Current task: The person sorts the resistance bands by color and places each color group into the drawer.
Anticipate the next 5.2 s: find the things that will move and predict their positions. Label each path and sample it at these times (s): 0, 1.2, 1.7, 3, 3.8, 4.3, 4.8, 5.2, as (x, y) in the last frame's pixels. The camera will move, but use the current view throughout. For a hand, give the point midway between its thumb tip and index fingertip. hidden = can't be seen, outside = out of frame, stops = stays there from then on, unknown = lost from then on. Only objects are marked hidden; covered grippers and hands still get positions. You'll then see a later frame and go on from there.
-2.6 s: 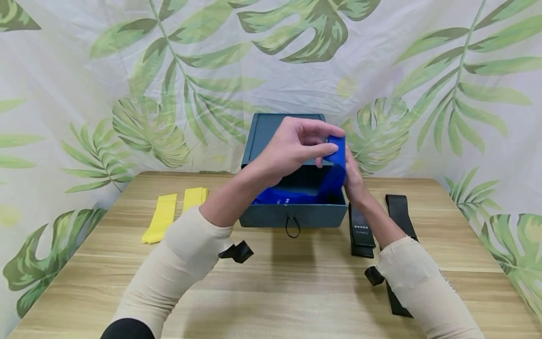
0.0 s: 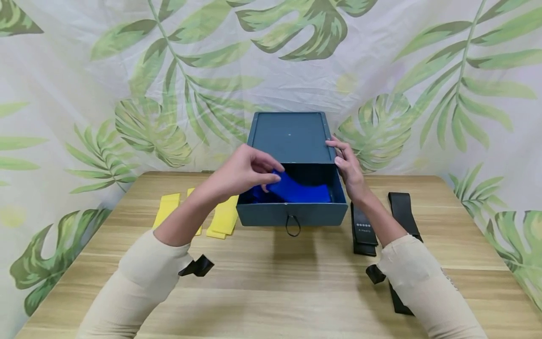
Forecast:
teal drawer with loop handle: (292, 205) (292, 204) (291, 198) (289, 176) stops
teal drawer with loop handle: hidden hidden hidden (290, 198) (290, 201) (290, 213) (291, 222) (291, 224)
left hand: (273, 175) (283, 236) (281, 228) (277, 217) (278, 216) (278, 243) (277, 259) (275, 262)

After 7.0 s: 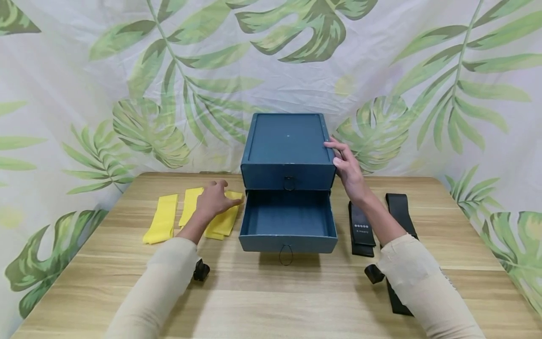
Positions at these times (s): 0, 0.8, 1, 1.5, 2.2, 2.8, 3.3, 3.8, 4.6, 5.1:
yellow resistance band: (224, 218) (226, 215) (226, 215) (226, 211) (221, 200) (215, 179) (220, 165) (264, 174) (309, 198) (316, 204)
left hand: (224, 193) (226, 193) (225, 194) (219, 190) (211, 182) (202, 156) (205, 142) (250, 148) (303, 175) (311, 185)

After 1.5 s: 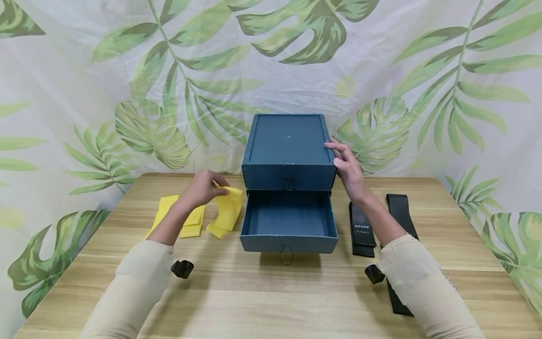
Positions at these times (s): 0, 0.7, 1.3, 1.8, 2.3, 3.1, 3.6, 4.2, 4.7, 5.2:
yellow resistance band: (227, 211) (223, 201) (217, 180) (222, 166) (265, 175) (310, 199) (317, 205) (294, 218) (289, 220) (283, 221)
left hand: (220, 191) (213, 183) (204, 157) (206, 143) (251, 149) (303, 176) (312, 185) (284, 201) (273, 207) (258, 206)

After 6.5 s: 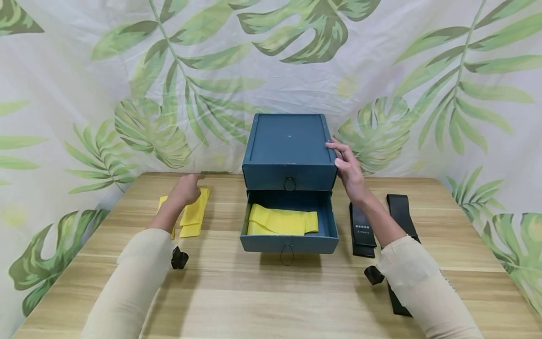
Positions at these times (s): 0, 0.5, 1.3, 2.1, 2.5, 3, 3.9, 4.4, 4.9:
yellow resistance band: (194, 214) (196, 212) (218, 197) (240, 180) (276, 181) (308, 197) (312, 206) (286, 221) (283, 221)
left hand: (192, 183) (191, 192) (209, 172) (229, 157) (267, 162) (304, 170) (298, 191) (263, 210) (203, 180)

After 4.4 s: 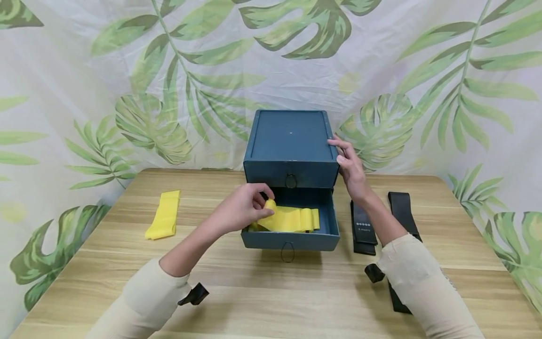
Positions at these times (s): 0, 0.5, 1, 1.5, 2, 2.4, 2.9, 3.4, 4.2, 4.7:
yellow resistance band: (164, 215) (164, 215) (164, 215) (166, 216) (165, 219) (168, 215) (194, 199) (214, 193) (224, 200) (231, 197)
left hand: (264, 208) (204, 177) (162, 194) (161, 195) (162, 202) (162, 194) (181, 178) (200, 175) (207, 178) (218, 168)

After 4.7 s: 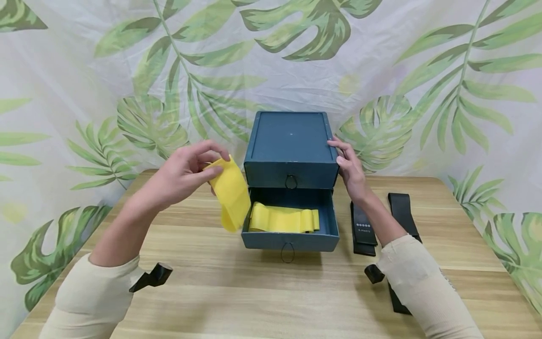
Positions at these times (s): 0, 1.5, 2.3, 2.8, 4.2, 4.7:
teal drawer with loop handle: (290, 227) (290, 227) (290, 227) (291, 227) (290, 212) (293, 197)
yellow resistance band: (231, 193) (307, 210) (286, 219) (287, 210) (287, 210) hidden
left hand: (218, 167) (293, 203) (259, 211) (270, 254) (278, 238) (281, 209)

